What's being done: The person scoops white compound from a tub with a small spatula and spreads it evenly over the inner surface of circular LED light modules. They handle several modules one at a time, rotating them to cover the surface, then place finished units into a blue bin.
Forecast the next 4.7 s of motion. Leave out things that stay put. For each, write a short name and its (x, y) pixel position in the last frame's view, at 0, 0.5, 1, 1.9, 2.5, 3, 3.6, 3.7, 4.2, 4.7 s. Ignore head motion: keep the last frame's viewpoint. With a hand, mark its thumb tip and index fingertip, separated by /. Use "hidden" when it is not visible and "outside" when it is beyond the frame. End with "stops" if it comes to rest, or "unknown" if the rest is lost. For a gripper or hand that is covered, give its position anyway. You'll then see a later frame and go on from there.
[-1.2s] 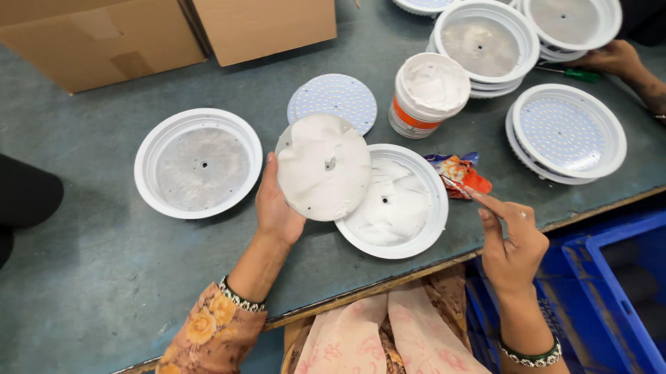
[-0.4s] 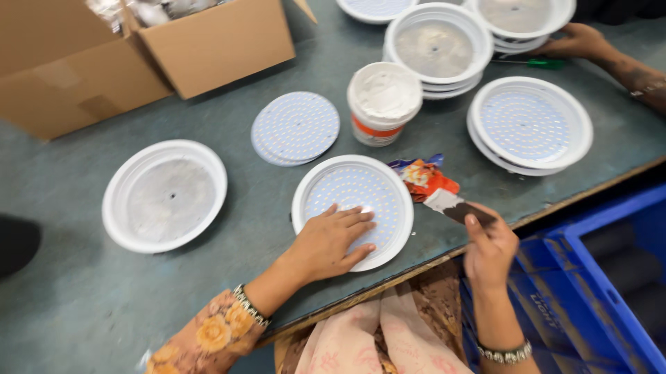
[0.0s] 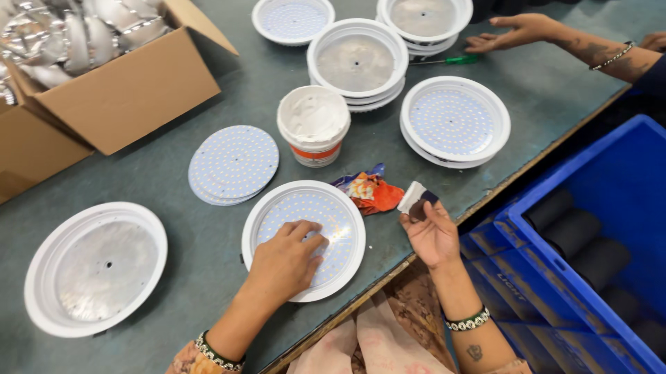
small flat spatula: (418, 201) (416, 201) (406, 217) (411, 201) (404, 188) (400, 190) (428, 202) (454, 212) (546, 269) (596, 235)
round LED board with pasted back: (304, 237) (310, 237) (304, 243) (292, 243) outside (291, 8) (301, 15) stops
white round lamp housing: (304, 240) (308, 241) (302, 244) (293, 247) outside (292, 17) (308, 20) stops
stack of two assembled LED modules: (455, 121) (455, 121) (455, 121) (455, 121) (455, 121) (455, 121) (455, 121) (455, 121) (461, 139) (433, 235)
left hand: (319, 257)/(325, 243) (261, 223)/(255, 204) (272, 207)/(270, 197) (236, 226)/(241, 217) (232, 16)/(237, 20) (273, 17)/(276, 17) (396, 126)/(411, 126) (419, 169)/(416, 160) (421, 147)/(406, 142) (354, 225)/(358, 202)
right hand: (429, 205)/(429, 197) (429, 205)/(423, 197) (422, 215)/(416, 209) (423, 203)/(417, 197) (419, 183)/(414, 176) (412, 182)/(405, 176) (444, 200)/(437, 197) (467, 208)/(457, 205) (552, 270)/(544, 270) (576, 240)/(575, 243)

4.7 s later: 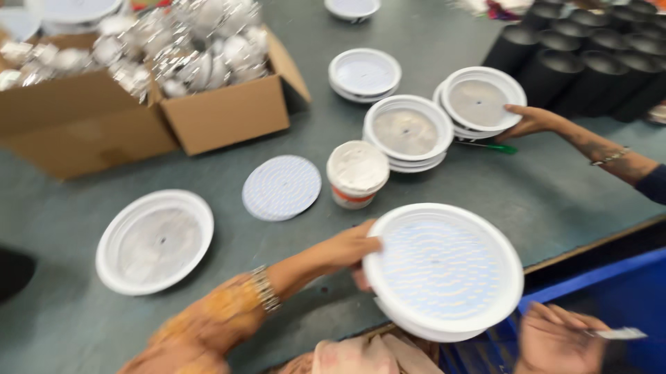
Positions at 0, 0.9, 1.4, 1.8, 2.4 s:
small flat spatula: (616, 333) (489, 239) (489, 245) (494, 243) (504, 244)
stack of two assembled LED modules: (442, 268) (385, 18) (420, 18) stops
stack of empty white housings: (408, 131) (408, 131) (408, 131) (493, 142) (576, 164)
left hand: (377, 246)/(386, 229) (365, 40)/(350, 45) (403, 86)/(383, 101) (462, 125)/(455, 132) (507, 130)/(507, 131)
right hand: (595, 333)/(591, 334) (503, 239)/(498, 227) (504, 250)/(498, 241) (508, 247)/(507, 241) (518, 247)/(515, 241)

